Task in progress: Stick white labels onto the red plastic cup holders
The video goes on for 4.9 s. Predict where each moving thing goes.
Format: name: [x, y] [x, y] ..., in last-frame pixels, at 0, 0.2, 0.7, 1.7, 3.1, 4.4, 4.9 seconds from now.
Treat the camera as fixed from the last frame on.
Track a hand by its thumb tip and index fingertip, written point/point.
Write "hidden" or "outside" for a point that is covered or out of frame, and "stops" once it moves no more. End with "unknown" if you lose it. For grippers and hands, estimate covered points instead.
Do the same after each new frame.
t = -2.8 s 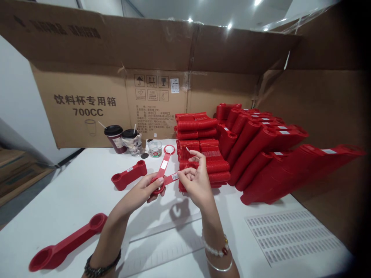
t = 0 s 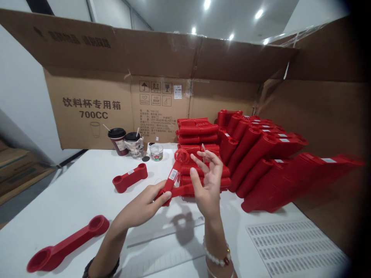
thin bunch of red plastic cup holders: [173, 177] [165, 171] [164, 172] [164, 172] [173, 187] [151, 209] [143, 216]
left hand: [173, 192]/[169, 201] [167, 178]/[164, 190] [167, 177]/[167, 186] [167, 177]/[165, 189] [166, 203]/[178, 192] [150, 213]/[151, 211] [137, 219]/[139, 210]
right hand: [194, 169]/[206, 153] [187, 170]/[198, 157] [180, 172]/[180, 176] [180, 171]/[180, 176] [204, 161]/[189, 154] [157, 181]/[155, 182] [162, 205]/[153, 208]

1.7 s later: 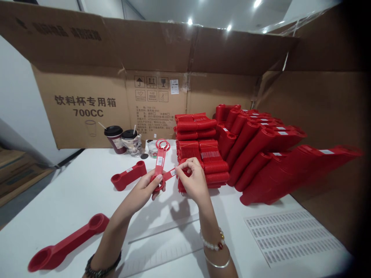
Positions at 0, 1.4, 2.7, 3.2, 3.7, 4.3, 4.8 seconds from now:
thin bunch of red plastic cup holders: [162, 168] [171, 184] [151, 205] [142, 213] stops
left hand: [165, 174]/[163, 186] [164, 200]/[176, 188] [149, 209]/[151, 207] [137, 216]/[138, 207] [124, 208]/[127, 197] [121, 207]/[131, 211] [137, 220]/[135, 222]
right hand: [177, 167]/[178, 172] [201, 156]/[186, 150] [155, 178]/[154, 179] [161, 202]/[152, 205] [128, 191]/[131, 191] [125, 219]/[134, 215] [134, 221]/[142, 218]

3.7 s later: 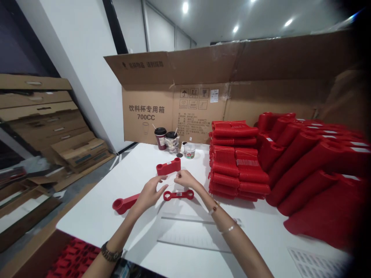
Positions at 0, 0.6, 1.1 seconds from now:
left hand: [167, 185]/[168, 179] [169, 181]/[173, 188] [178, 194]/[176, 197]
right hand: [171, 174]/[172, 175] [175, 187]/[178, 189] [180, 190]/[183, 193]

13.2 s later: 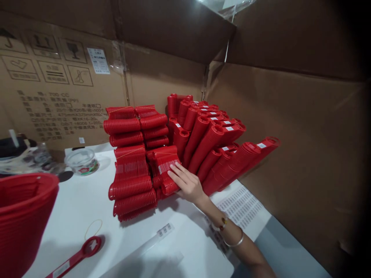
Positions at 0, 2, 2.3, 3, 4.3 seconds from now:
stack of red plastic cup holders: hidden hidden hidden [66, 275] [166, 161]
banded stack of red plastic cup holders: [168, 168] [175, 177] [163, 158] [157, 171] hidden
right hand: [172, 186]/[167, 172] [173, 165]/[168, 164] [156, 148]/[160, 151] [124, 222]/[125, 227] [166, 151]/[170, 156]

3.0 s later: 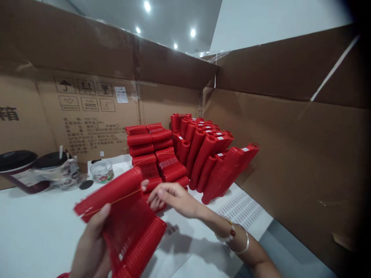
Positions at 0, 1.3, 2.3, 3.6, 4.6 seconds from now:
stack of red plastic cup holders: [123, 222] [174, 165] stops
left hand: [111, 202]/[126, 183] [45, 203]/[73, 188] [175, 186]/[168, 176] [174, 184]/[174, 172] [171, 186]/[171, 168]
right hand: [154, 192]/[151, 203] [174, 158]/[176, 161] [172, 160]/[177, 156] [179, 172]/[182, 158] [181, 183]/[185, 167]

